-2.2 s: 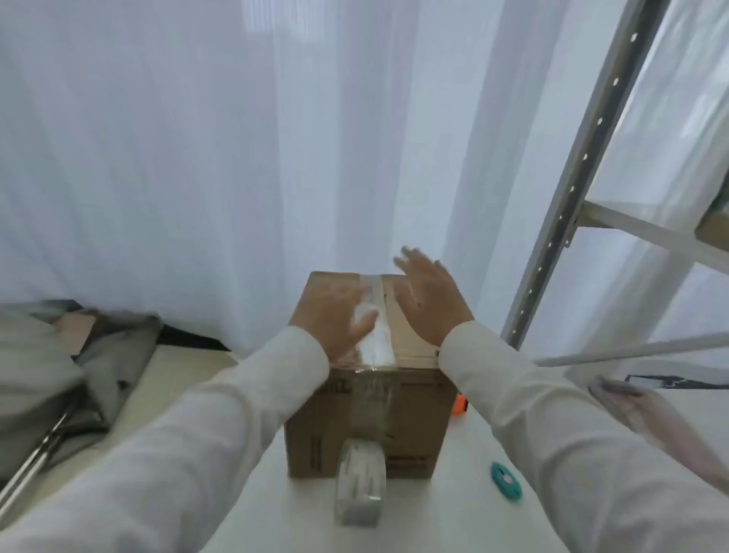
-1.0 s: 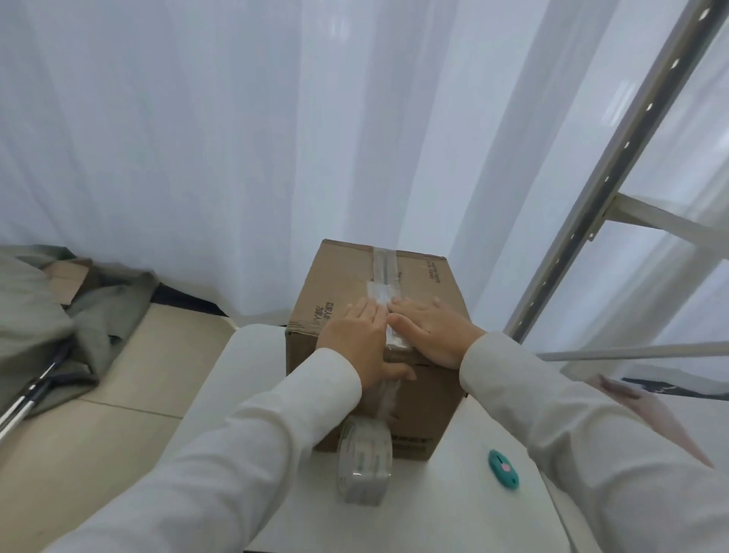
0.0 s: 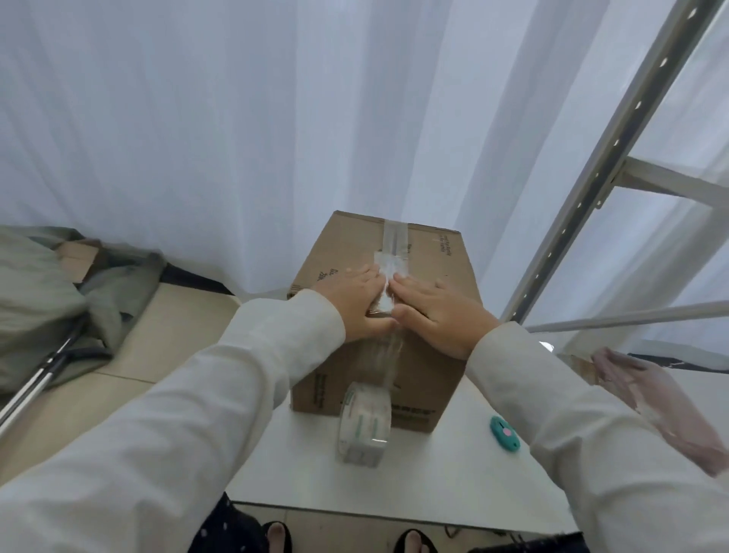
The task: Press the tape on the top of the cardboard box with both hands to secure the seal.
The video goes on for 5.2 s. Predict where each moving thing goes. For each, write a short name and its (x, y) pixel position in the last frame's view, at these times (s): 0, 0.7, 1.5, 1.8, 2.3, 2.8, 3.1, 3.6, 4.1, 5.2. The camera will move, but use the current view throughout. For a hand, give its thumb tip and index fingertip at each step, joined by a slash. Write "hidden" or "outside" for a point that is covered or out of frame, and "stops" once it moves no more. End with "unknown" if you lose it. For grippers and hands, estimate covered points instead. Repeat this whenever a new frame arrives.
left hand: (405, 321)/(388, 267) (387, 314)/(381, 266) (387, 332)/(385, 265) (386, 325)/(387, 265) (389, 322)/(388, 266) (384, 326)/(387, 268) (390, 341)/(384, 268) (390, 344)/(383, 271) (393, 330)/(383, 272) (375, 340)/(379, 277)
right hand: (389, 303)/(384, 275) (372, 339)/(388, 272) (382, 324)/(390, 275) (386, 341)/(389, 278) (389, 331)/(391, 276) (387, 337)/(389, 279) (387, 344)/(391, 277) (384, 343)/(393, 279) (399, 338)/(393, 282) (400, 344)/(394, 286)

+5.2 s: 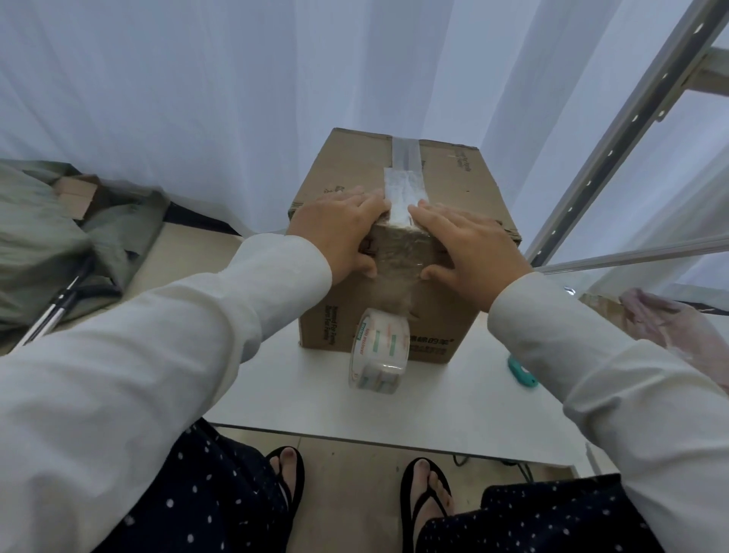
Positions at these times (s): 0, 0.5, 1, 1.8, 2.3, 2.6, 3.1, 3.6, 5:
left hand: (388, 266)/(393, 194) (384, 274)/(387, 198) (387, 278)/(383, 199) (377, 277)/(386, 202) (381, 275)/(387, 204) (392, 275)/(384, 201) (394, 280)/(386, 203) (378, 283)/(390, 199) (376, 289)/(383, 206)
right hand: (416, 271)/(410, 204) (413, 276)/(410, 205) (395, 284)/(416, 212) (421, 288)/(418, 215) (413, 287)/(420, 216) (390, 283)/(420, 214) (406, 285)/(421, 214) (423, 291)/(421, 214) (406, 289)/(423, 212)

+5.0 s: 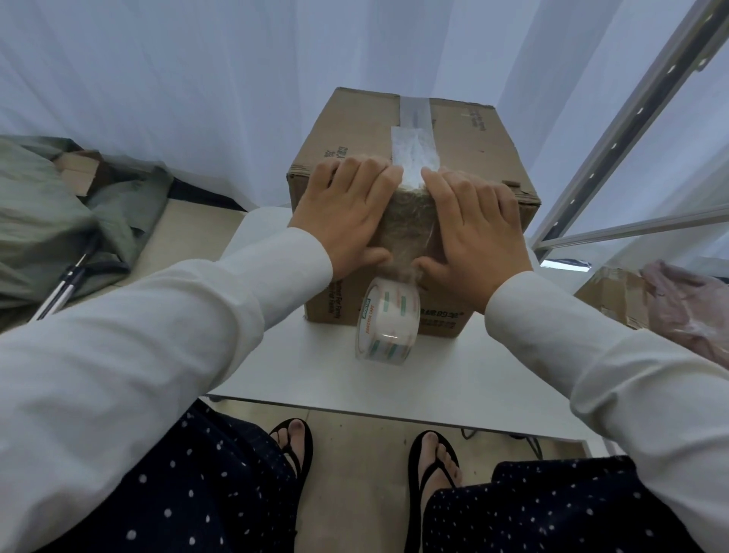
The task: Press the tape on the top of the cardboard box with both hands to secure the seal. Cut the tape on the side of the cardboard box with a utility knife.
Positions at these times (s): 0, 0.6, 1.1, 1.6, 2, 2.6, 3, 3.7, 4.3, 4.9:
small teal utility knife: hidden (546, 349) (526, 335) (498, 334) (429, 265) (393, 268) (385, 271) (379, 270) (382, 269) (387, 269)
left hand: (382, 259)/(390, 168) (384, 247)/(398, 176) (389, 262)/(360, 308) (396, 289)/(399, 310) (396, 289)/(409, 309) (394, 282)/(404, 308) (394, 287)/(404, 306) (388, 288)/(400, 300) (389, 285)/(400, 299) (392, 282)/(404, 296)
right hand: (415, 259)/(433, 174) (504, 250)/(531, 185) (525, 338)/(528, 331) (488, 354)/(483, 332) (426, 263)/(409, 251) (391, 264)/(394, 254) (390, 276)/(384, 256) (383, 265)/(381, 250) (390, 270)/(386, 249) (394, 273)/(393, 255)

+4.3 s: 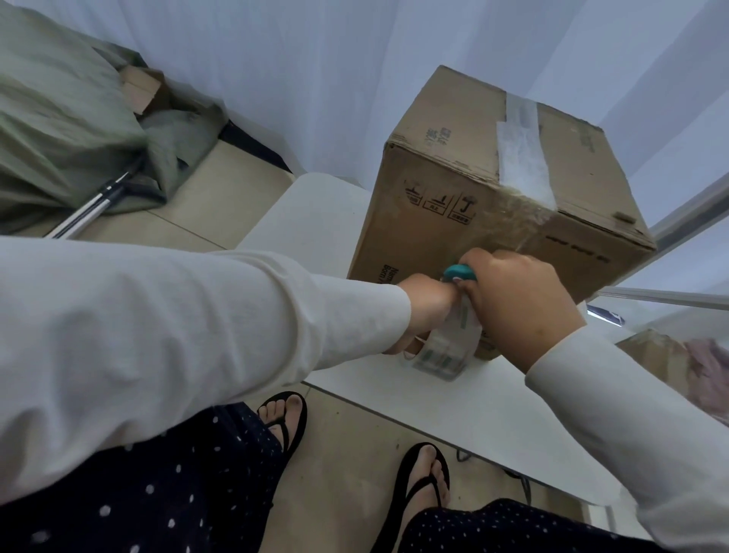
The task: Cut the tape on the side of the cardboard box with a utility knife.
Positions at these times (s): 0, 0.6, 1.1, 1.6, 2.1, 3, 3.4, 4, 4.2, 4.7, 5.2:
clear packing tape roll: (447, 339) (447, 339) (450, 338) (449, 337) (449, 336) (450, 338) (423, 379) (417, 342) (406, 345) stops
small teal utility knife: (459, 274) (464, 275) (474, 276) (475, 281) (474, 281) (497, 291) (558, 362) (570, 383) stops
left hand: (450, 291)/(453, 308) (454, 289)/(458, 306) (460, 289)/(464, 306) (460, 288)/(461, 304) (458, 290)/(460, 306) (458, 293)/(459, 310) (458, 355)/(437, 379) (406, 383)/(394, 348) (512, 261)/(530, 231) (455, 269)/(516, 169) (490, 266)/(508, 176)
right hand: (456, 275)/(457, 251) (460, 280)/(463, 260) (466, 285)/(470, 264) (471, 304)/(477, 279) (476, 307)/(479, 282) (493, 303)/(499, 291) (544, 361)/(551, 357) (600, 271)/(593, 284) (526, 238)/(596, 175) (468, 278)/(549, 201) (482, 252)/(546, 197)

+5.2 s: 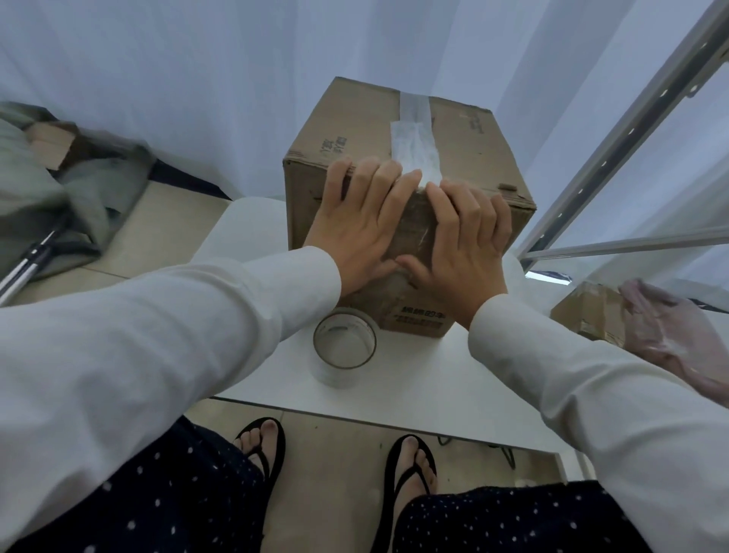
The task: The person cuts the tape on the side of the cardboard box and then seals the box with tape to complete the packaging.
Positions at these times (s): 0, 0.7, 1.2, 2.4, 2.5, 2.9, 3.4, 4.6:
clear packing tape roll: (345, 347) (345, 351) (405, 324) (408, 346) (409, 334) (416, 342) (412, 311) (410, 319)
left hand: (407, 256)/(400, 172) (380, 221)/(413, 191) (429, 333)/(431, 267) (400, 267)/(395, 290) (409, 260)/(407, 280) (421, 273)/(420, 283) (425, 253)/(406, 295) (424, 281)/(416, 307)
right hand: (395, 245)/(435, 185) (354, 387)/(356, 366) (437, 259)/(373, 291) (398, 279)/(379, 308) (403, 282)/(382, 307) (413, 287)/(399, 314) (423, 276)/(389, 288) (406, 289)/(396, 307)

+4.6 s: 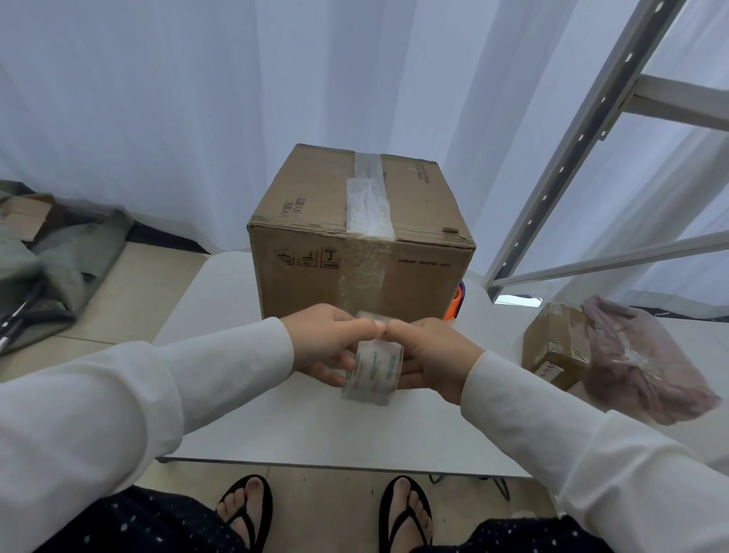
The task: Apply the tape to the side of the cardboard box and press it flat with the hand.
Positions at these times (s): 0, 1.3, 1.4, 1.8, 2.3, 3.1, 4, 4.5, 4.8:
clear packing tape roll: (374, 360) (372, 349) (373, 346) (377, 342) (377, 342) (360, 346) (388, 354) (511, 366) (499, 339)
left hand: (384, 323)/(380, 348) (363, 335)/(352, 354) (367, 334)/(353, 350) (372, 329)/(359, 344) (374, 330)/(360, 344) (347, 309)/(351, 326) (388, 313)/(407, 332) (444, 314)/(449, 314) (392, 265)/(401, 225)
right hand: (370, 332)/(364, 349) (370, 333)/(364, 341) (370, 334)/(364, 340) (373, 331)/(370, 336) (377, 335)/(375, 338) (383, 343)/(358, 345) (424, 338)/(380, 330) (502, 355)/(506, 358) (488, 354)/(483, 339)

